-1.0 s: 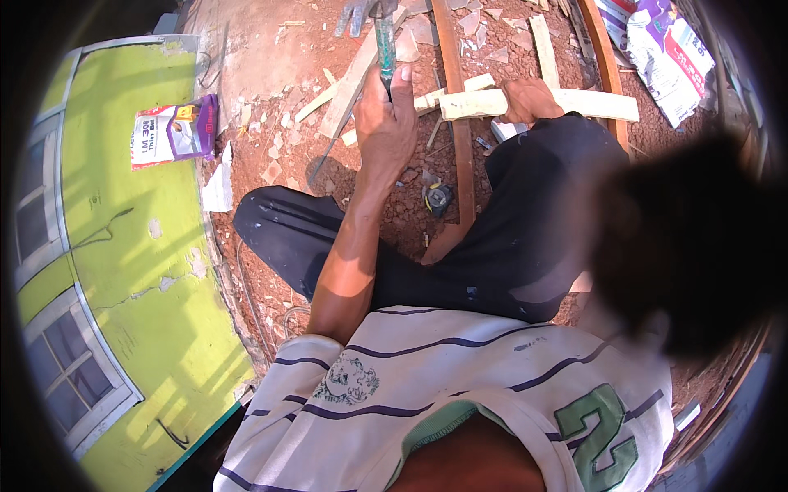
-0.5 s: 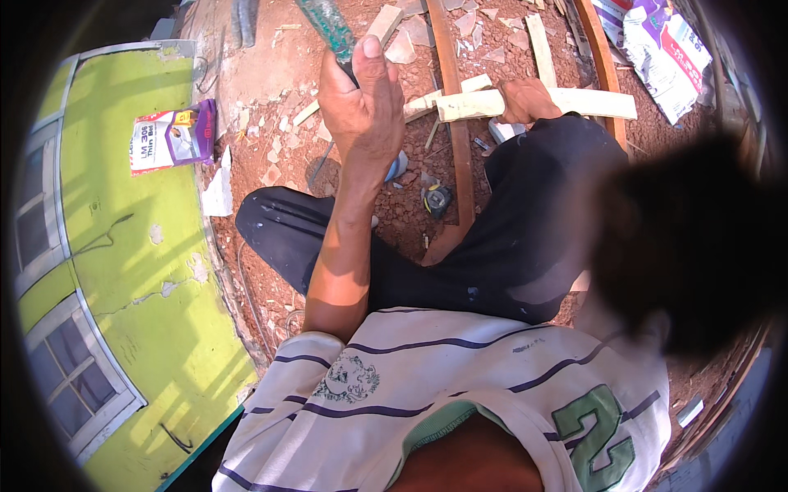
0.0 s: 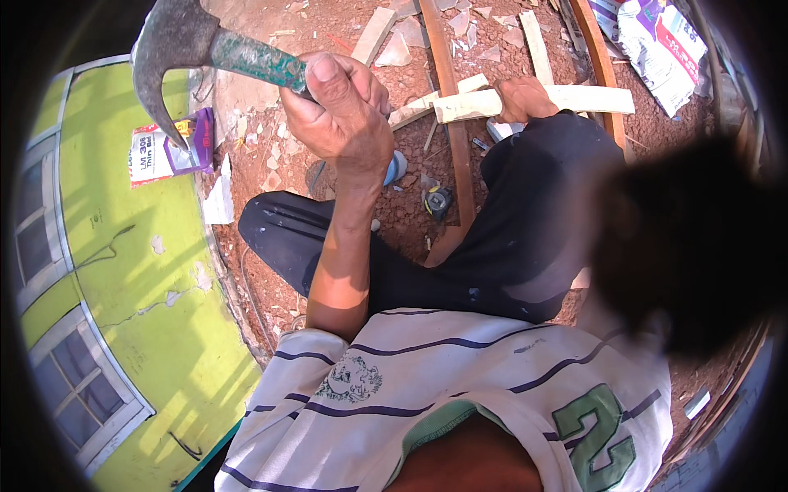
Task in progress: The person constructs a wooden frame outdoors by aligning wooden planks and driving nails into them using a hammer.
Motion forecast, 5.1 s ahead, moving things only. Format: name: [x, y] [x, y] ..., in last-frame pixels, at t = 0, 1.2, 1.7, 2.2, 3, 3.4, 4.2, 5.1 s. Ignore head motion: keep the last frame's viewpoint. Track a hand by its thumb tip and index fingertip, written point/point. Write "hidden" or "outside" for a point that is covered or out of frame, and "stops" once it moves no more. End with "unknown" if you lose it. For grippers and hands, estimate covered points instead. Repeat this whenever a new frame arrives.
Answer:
claw hammer with green handle: [234, 53] [369, 35] [231, 98] [406, 122] [302, 50] [330, 139] [394, 87] [405, 77]
left hand: [349, 71]/[365, 74] [414, 86]/[412, 105] [377, 84]/[398, 85] [408, 140]/[406, 141] [379, 83]/[396, 99] [408, 110]/[409, 126] [417, 116]/[416, 134] [387, 131]/[386, 141]
right hand: [502, 107]/[510, 98] [501, 111]/[508, 101] [495, 116]/[503, 98] [493, 107]/[497, 99] [501, 115]/[504, 96] [502, 114]/[505, 95] [498, 115]/[503, 95] [643, 290]/[655, 290]

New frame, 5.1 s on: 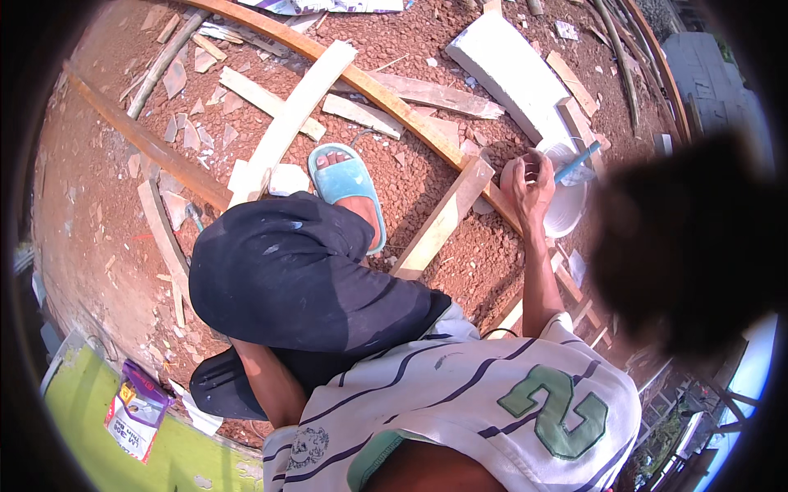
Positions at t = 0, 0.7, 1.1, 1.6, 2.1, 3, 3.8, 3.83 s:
claw hammer with green handle: [196, 219] [194, 214] [195, 218] [189, 226] [186, 256] [147, 195] [123, 162] [120, 165]
short weathered brown wooden plank: [581, 133] [581, 133] [581, 127] [567, 85] outside [212, 81] [184, 76] [182, 78]
left hand: [224, 268]/[230, 275] [219, 326]/[226, 330] [223, 344]/[230, 347] [220, 289]/[225, 292] [211, 265]/[213, 265] [166, 187]/[169, 192] [141, 148]/[138, 153] [140, 150]/[137, 155]
right hand: [517, 162]/[527, 150] [603, 162]/[608, 164] [576, 121]/[578, 109] [537, 69]/[545, 51] [562, 17]/[575, 5] outside [238, 2]/[246, 5] [236, 2]/[243, 6]

